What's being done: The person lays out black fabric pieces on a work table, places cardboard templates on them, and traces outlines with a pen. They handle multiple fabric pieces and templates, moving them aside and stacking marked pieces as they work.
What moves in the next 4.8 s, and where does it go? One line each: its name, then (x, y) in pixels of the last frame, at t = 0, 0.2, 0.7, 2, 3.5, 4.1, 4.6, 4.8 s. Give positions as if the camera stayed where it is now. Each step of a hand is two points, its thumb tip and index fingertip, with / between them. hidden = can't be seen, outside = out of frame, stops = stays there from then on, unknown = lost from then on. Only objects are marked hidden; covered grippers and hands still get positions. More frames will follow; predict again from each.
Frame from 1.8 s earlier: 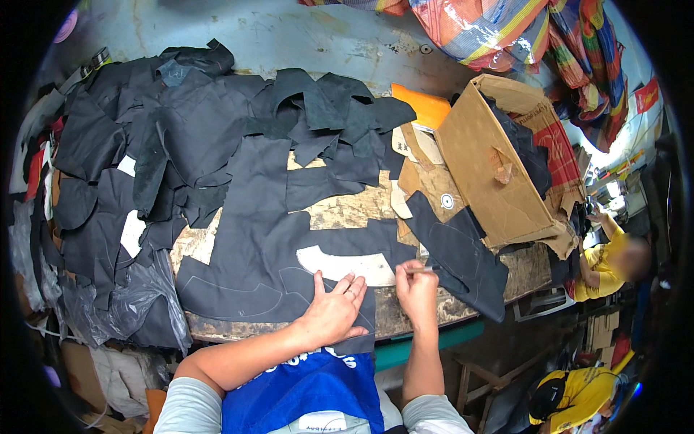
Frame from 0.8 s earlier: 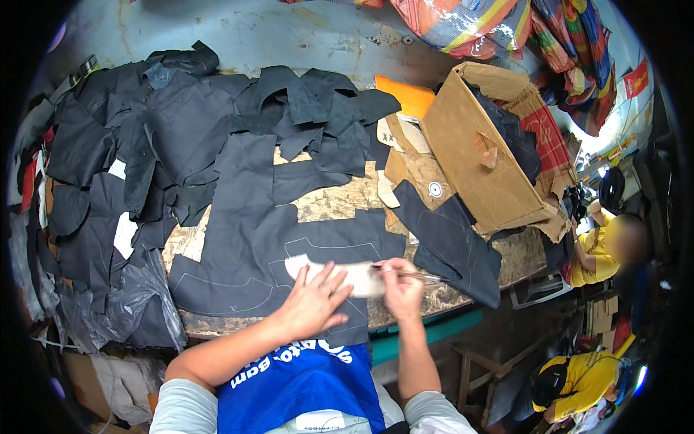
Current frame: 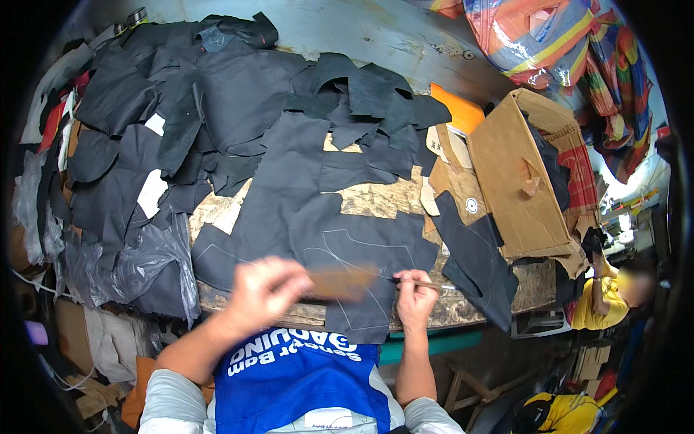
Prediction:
ballpoint pen: (418, 283) (420, 314) (434, 324) (451, 274) stops
curved white and brown cardboard template: (331, 283) (220, 198) (240, 241) (290, 251) (391, 277) (256, 302) (286, 227) (241, 208)
large black fabric piece with traced outlines: (298, 228) (298, 228) (309, 243) (332, 249) (311, 244) (312, 242) (313, 247) (310, 236)
left hand: (303, 285)/(299, 278) (207, 194)/(207, 185) (227, 260)/(222, 231) (266, 260)/(268, 239) (379, 294)/(390, 282) (261, 309)/(268, 300) (244, 256)/(258, 256) (230, 239)/(239, 228)
right hand: (404, 273)/(401, 275) (402, 293)/(408, 295) (406, 310)/(419, 307) (440, 254)/(449, 252) stops

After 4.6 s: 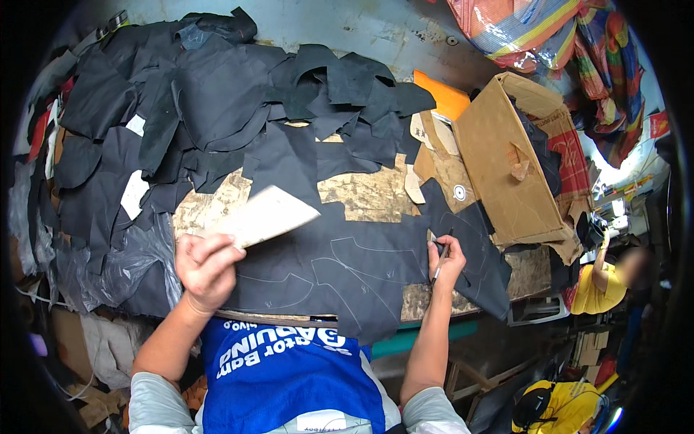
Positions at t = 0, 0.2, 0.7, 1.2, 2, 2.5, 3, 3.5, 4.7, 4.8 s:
ballpoint pen: (440, 264) (443, 262) (489, 223) (570, 132) (398, 271) (414, 269) (392, 300) (353, 293) (264, 252) (260, 252)
curved white and brown cardboard template: (258, 220) (219, 203) (231, 201) (231, 201) (231, 201) (237, 204) (188, 173) (276, 265) (243, 252) (241, 251)
large black fabric piece with traced outlines: (298, 241) (295, 230) (328, 229) (431, 208) (343, 230) (336, 235) stops
left hand: (225, 253)/(238, 252) (213, 237)/(221, 225) (289, 163)/(275, 137) (307, 226)/(311, 231) (232, 254)/(218, 238) (217, 233)/(205, 197) (199, 217)/(194, 204) (316, 347)/(312, 338) (309, 336)/(299, 295) (309, 334)/(300, 294)
right hand: (432, 243)/(439, 242) (434, 244)/(441, 241) (481, 208)/(485, 204) (567, 106)/(568, 97) (388, 250)/(400, 250) (392, 259)/(411, 250) (364, 275)/(385, 264) (320, 278)/(322, 265) (239, 265)/(245, 266) (237, 265)/(245, 268)

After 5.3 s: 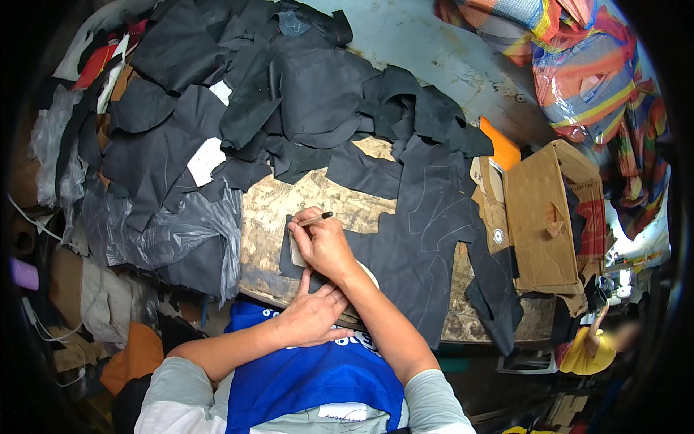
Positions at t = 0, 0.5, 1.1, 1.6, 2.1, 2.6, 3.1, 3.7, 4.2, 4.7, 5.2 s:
ballpoint pen: (312, 220) (323, 225) (384, 286) (397, 304) (332, 268) (387, 297) (372, 266) (359, 269) (410, 278) (519, 210) (534, 226)
curved white and brown cardboard template: (303, 251) (302, 247) (325, 256) (329, 256) (340, 257) (335, 261) (323, 284) (323, 284) (396, 226) (489, 184) (489, 184)
large cardboard box: (553, 219) (553, 219) (553, 219) (553, 219) (553, 219) (553, 219) (553, 219) (553, 219) (553, 219) (553, 219) (558, 240)
left hand: (350, 334)/(351, 289) (349, 335)/(348, 285) (348, 335)/(348, 283) (348, 331)/(349, 283) (310, 207)/(319, 207) (324, 230)/(322, 210) (322, 305)/(324, 279) (319, 303)/(318, 278) (311, 298)/(292, 251) (310, 301)/(306, 276) (306, 297)/(301, 280)
right hand: (292, 227)/(294, 226) (302, 226)/(306, 224) (370, 276)/(373, 274) (370, 297)/(370, 295) (303, 270)/(306, 265) (367, 291)/(368, 291) (349, 257)/(348, 256) (350, 275)/(355, 269) (413, 258)/(423, 238) (522, 201)/(548, 203) (569, 276)/(590, 276)

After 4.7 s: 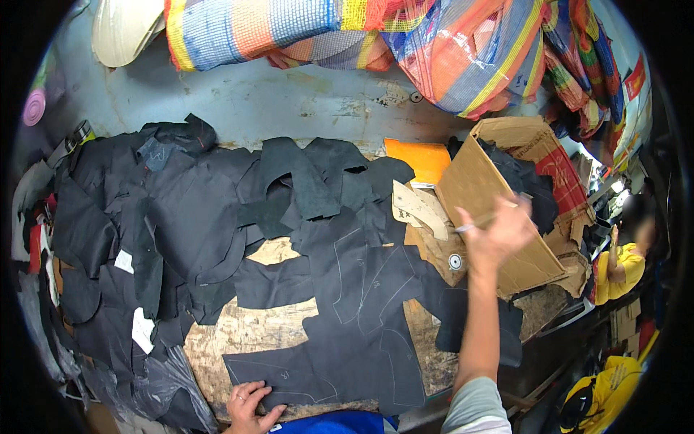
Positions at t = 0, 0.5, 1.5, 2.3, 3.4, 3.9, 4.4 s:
ballpoint pen: (464, 229) (489, 234) (532, 243) (574, 364) hidden hidden (429, 342)
curved white and brown cardboard template: (423, 210) (423, 210) (423, 210) (423, 210) (442, 221) (460, 226) (462, 236)
smaller black fabric piece with traced outlines: (455, 320) (455, 320) (473, 311) (463, 334) (440, 316) (446, 319) (470, 322)
large cardboard box: (510, 201) (530, 215) (539, 231) (543, 265) (542, 284) stops
left hand: (284, 408)/(268, 391) (280, 405)/(268, 394) (453, 379)/(474, 355) (429, 334)/(434, 329) (424, 349)/(435, 342) (423, 345)/(433, 337) (307, 335)/(293, 301)
right hand: (464, 216)/(495, 203) (557, 250)/(581, 236) (526, 218)/(533, 221) (568, 333)/(571, 341) (438, 212)/(446, 206) (466, 227)/(480, 216) (420, 317)/(426, 311)

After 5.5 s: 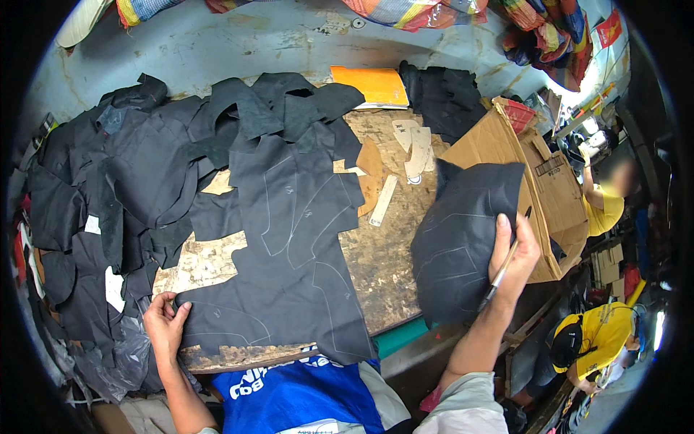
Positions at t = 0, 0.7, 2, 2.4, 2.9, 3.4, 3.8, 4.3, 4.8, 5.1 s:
ballpoint pen: (500, 273) (372, 175) (448, 252) (418, 280) (441, 256) (417, 264) (437, 245) (323, 347) (318, 318) (322, 325)
large black fabric piece with traced outlines: (282, 271) (283, 270) (271, 278) (252, 285) stops
smaller black fabric piece with traced outlines: (466, 239) (366, 117) stops
five-sided stained cardboard template: hidden hidden hidden hidden (411, 228) (409, 226) (419, 222) (256, 320) (260, 293) (261, 292)
narrow cardboard strip template: (383, 201) (383, 201) (432, 222) (445, 230) hidden hidden hidden hidden hidden hidden
long tan cardboard template: (369, 176) (369, 176) (369, 176) (398, 231) (428, 213) (429, 224) stops
left hand: (186, 308)/(173, 298) (189, 309)/(173, 298) (186, 314)/(176, 313) (249, 346)/(238, 332) (289, 360)/(280, 348) (284, 354)/(277, 348) (289, 356)/(276, 341) (263, 325)/(256, 306) (241, 300)/(228, 284) (242, 298)/(229, 283)
right hand: (500, 216)/(501, 209) (361, 166)/(373, 154) (434, 241)/(447, 228) (410, 263)/(421, 249) (425, 240)/(444, 227) (401, 248)/(414, 227) (430, 234)/(428, 213) (290, 337)/(295, 315) (292, 320)/(299, 306) (298, 327)/(303, 318)

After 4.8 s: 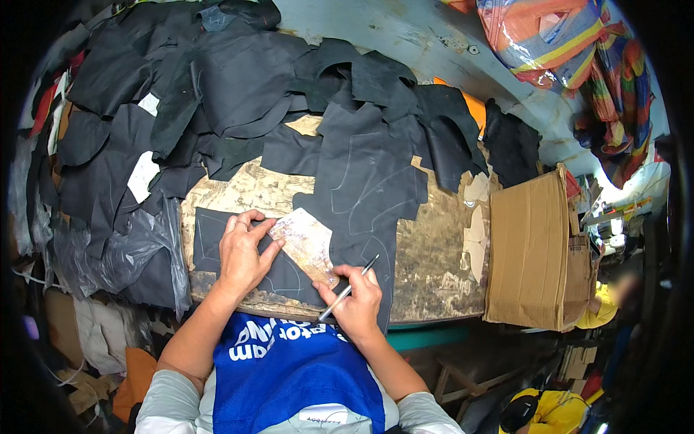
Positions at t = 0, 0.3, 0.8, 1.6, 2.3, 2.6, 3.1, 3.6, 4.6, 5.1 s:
ballpoint pen: (349, 289) (350, 297) (352, 298) (314, 211) (338, 213) (368, 243) (342, 312) (316, 252) (355, 241) (356, 244)
five-sided stained cardboard template: (305, 243) (305, 243) (304, 236) (285, 237) (296, 233) (305, 237) (306, 238) (310, 233) (281, 278) (283, 275)
left hand: (279, 243)/(271, 222) (280, 242)/(273, 222) (316, 286)/(327, 271) (324, 285)/(327, 263) (322, 284)/(325, 266) (321, 285)/(326, 267) (323, 282)/(320, 265) (311, 179)/(317, 201) (290, 321)/(292, 285) (292, 319)/(290, 280)
right hand: (321, 282)/(337, 270) (324, 290)/(336, 283) (326, 292)/(339, 285) (286, 221)/(286, 218) (319, 209)/(322, 210) (342, 234)/(343, 236) (335, 294)/(337, 289) (288, 250)/(289, 241) (329, 233)/(329, 232) (332, 235)/(333, 232)

